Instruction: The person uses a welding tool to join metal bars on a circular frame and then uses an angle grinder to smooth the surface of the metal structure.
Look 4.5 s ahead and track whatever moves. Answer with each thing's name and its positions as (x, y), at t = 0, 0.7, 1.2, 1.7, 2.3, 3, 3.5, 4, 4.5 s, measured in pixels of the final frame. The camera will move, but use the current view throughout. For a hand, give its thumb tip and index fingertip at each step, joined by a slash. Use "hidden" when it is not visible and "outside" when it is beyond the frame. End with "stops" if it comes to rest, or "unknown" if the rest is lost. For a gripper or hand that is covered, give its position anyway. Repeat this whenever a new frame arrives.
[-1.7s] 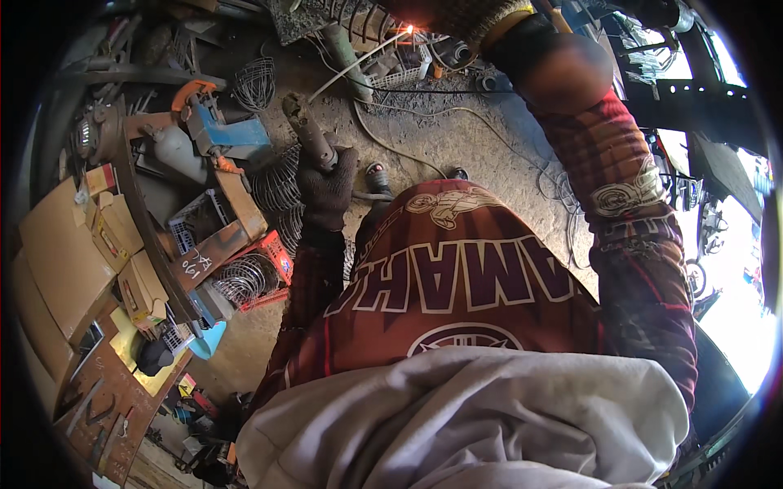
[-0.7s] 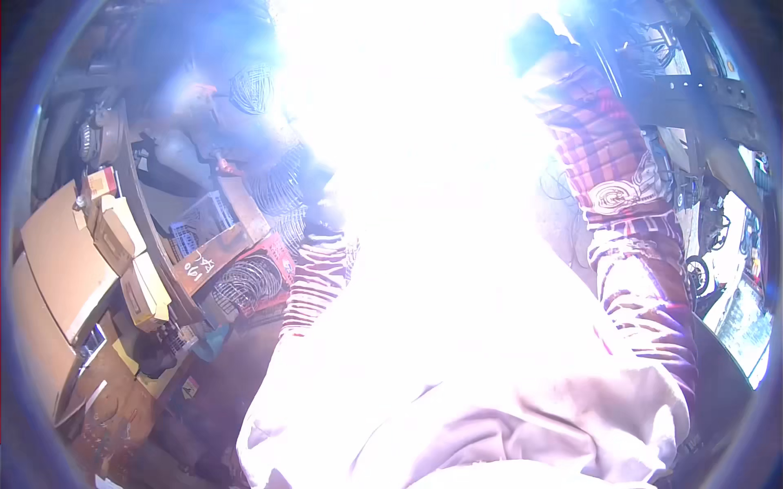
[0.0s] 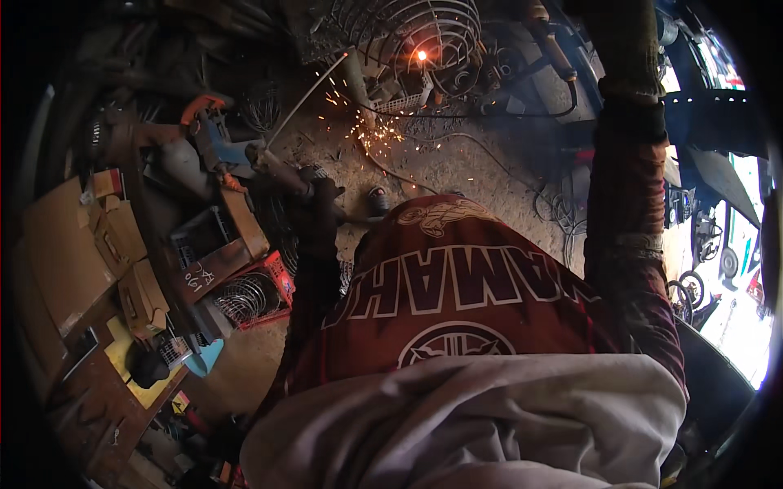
welding electrode holder: (281, 172) (257, 159) (669, 173) (737, 130) (677, 49) (672, 49) (673, 51) (673, 51) hidden
left hand: (331, 184)/(309, 169) (323, 174)/(307, 156) (558, 176)/(574, 139) (512, 145)/(513, 112) (371, 227)/(365, 217) (362, 236)/(352, 227) (359, 233)/(355, 225) (320, 41)/(305, 35) (335, 31)/(329, 22)
right hand: outside (502, 10)/(516, 2) (520, 151)/(567, 127) (701, 103)/(707, 110) (649, 21)/(665, 39) (650, 41)/(664, 59) (593, 38)/(605, 37) (567, 98)/(580, 90) (509, 169)/(532, 161)

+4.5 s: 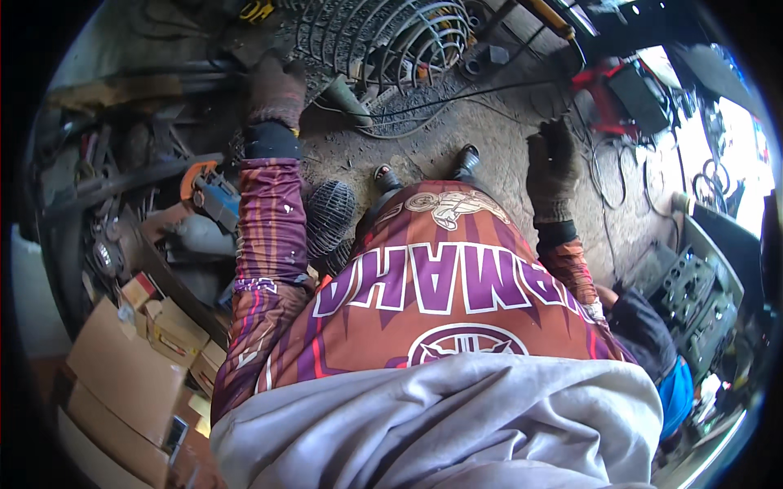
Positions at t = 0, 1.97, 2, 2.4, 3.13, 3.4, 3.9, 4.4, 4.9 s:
left hand: (299, 60)/(287, 52) (300, 51)/(290, 37) (300, 51)/(291, 36) (298, 53)/(294, 38) stops
right hand: (534, 138)/(553, 122) (436, 79)/(435, 77) (438, 80)/(436, 77) (423, 102)/(427, 93) (437, 79)/(436, 78) (435, 79)/(433, 79) (446, 106)/(441, 97) (430, 93)/(429, 86) (427, 97)/(431, 87)

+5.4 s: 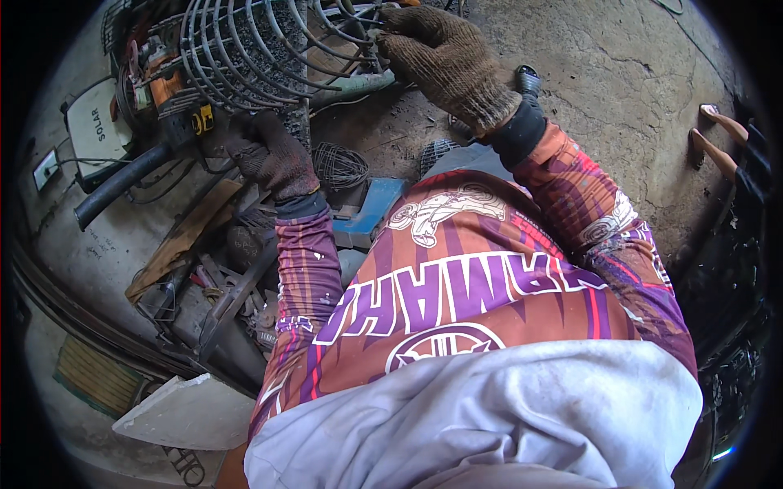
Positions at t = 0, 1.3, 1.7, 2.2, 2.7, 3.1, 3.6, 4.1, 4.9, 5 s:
small piece of chalk: (374, 37) (377, 56) (377, 56) (360, 54) (378, 64) (370, 56) (357, 68) (359, 74) (356, 85) (361, 73)
left hand: (261, 111)/(254, 100) (265, 107)/(255, 98) (263, 109)/(262, 99) (266, 108)/(262, 98) (267, 107)/(262, 98) (267, 106)/(262, 98) (270, 108)/(261, 111) (267, 110)/(258, 111) (271, 109)/(263, 117) (269, 108)/(262, 117)
right hand: (381, 42)/(386, 28) (385, 66)/(386, 50) (384, 63)/(386, 48) (367, 59)/(371, 43) (386, 73)/(387, 54) (377, 73)/(378, 56) (367, 78)/(368, 60) (364, 87)/(366, 68) (363, 95)/(364, 78) (367, 84)/(368, 66)

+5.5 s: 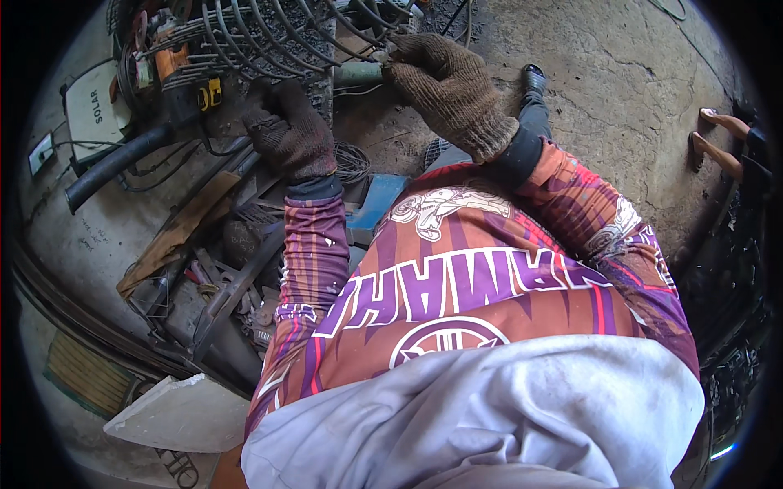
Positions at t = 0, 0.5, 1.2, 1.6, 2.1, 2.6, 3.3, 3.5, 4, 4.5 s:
small piece of chalk: (380, 56) (392, 46) (404, 60) (377, 56) (368, 59) (373, 58) (362, 116) hidden hidden hidden
left hand: (285, 81)/(271, 84) (289, 82)/(274, 87) (288, 81)/(275, 87) (286, 83)/(277, 84) (286, 82)/(280, 87) (287, 83)/(281, 88) (333, 117)/(320, 104) (360, 132)/(353, 112) (266, 89)/(266, 87) (295, 130)/(273, 133)
right hand: (391, 72)/(391, 53) (398, 55)/(400, 42) (411, 77)/(408, 60) (389, 68)/(390, 49) (375, 65)/(377, 54) (382, 70)/(386, 53) (373, 121)/(367, 104) (373, 138)/(363, 116) (459, 52)/(456, 36) unknown

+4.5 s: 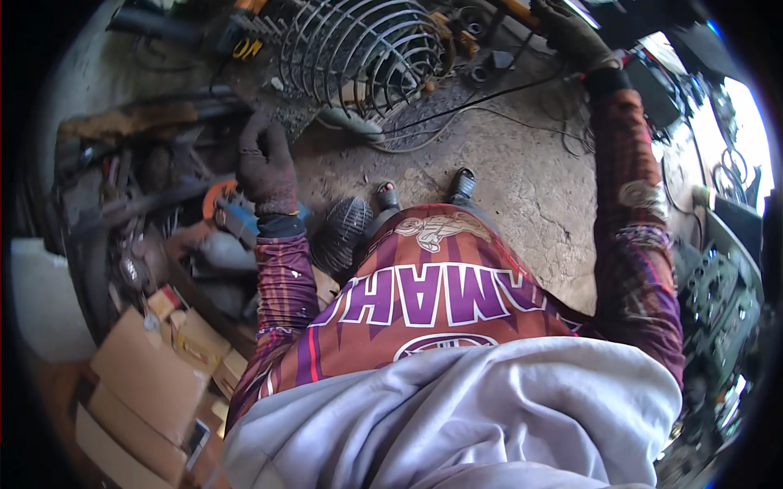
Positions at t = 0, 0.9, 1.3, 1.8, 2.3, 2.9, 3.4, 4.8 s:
orange angle grinder: (516, 10) outside (531, 153) (537, 158) (494, 158) (472, 152) (467, 152) (464, 151)
left hand: (274, 133)/(259, 123) (430, 176)/(412, 153) (587, 169)/(548, 116) (580, 158)/(558, 127) (562, 152)/(540, 117) (554, 144)/(534, 106) (551, 142)/(532, 105) (548, 142)/(534, 109)
right hand: (530, 9)/(526, 6) (530, 98)/(516, 72) (569, 221)/(576, 177) (596, 214)/(579, 178) (594, 205)/(578, 165) (593, 199)/(577, 156) stops

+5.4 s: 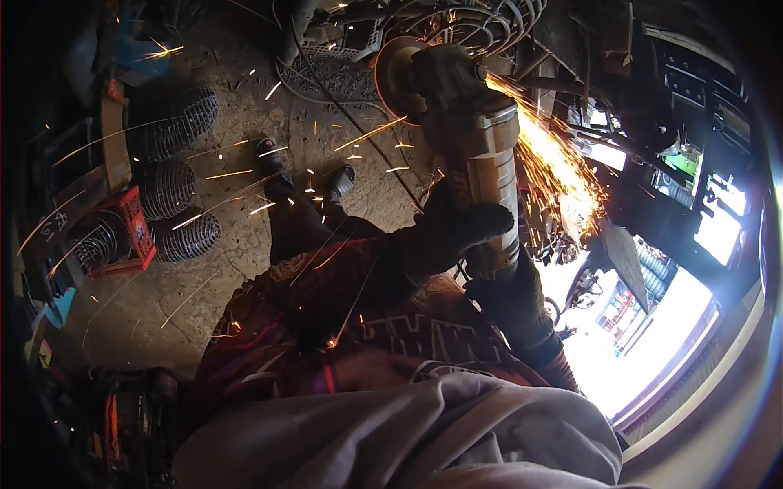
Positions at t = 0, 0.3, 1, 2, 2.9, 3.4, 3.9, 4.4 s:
orange angle grinder: (480, 156) (482, 155) (473, 148) (474, 147) (471, 143) (457, 132) (463, 145) (454, 135)
left hand: (502, 217)/(501, 174) (503, 216)/(504, 174) (494, 213)/(496, 170) (495, 211)/(502, 181) (496, 212)/(503, 172) (487, 206)/(491, 174) (488, 213)/(490, 179) (480, 203)/(488, 163)
right hand: (472, 283)/(486, 233) (472, 283)/(486, 231) (467, 280)/(488, 226) (466, 282)/(481, 229) (465, 280)/(484, 226) (453, 282)/(474, 221) (453, 285)/(475, 233) (451, 274)/(469, 217)

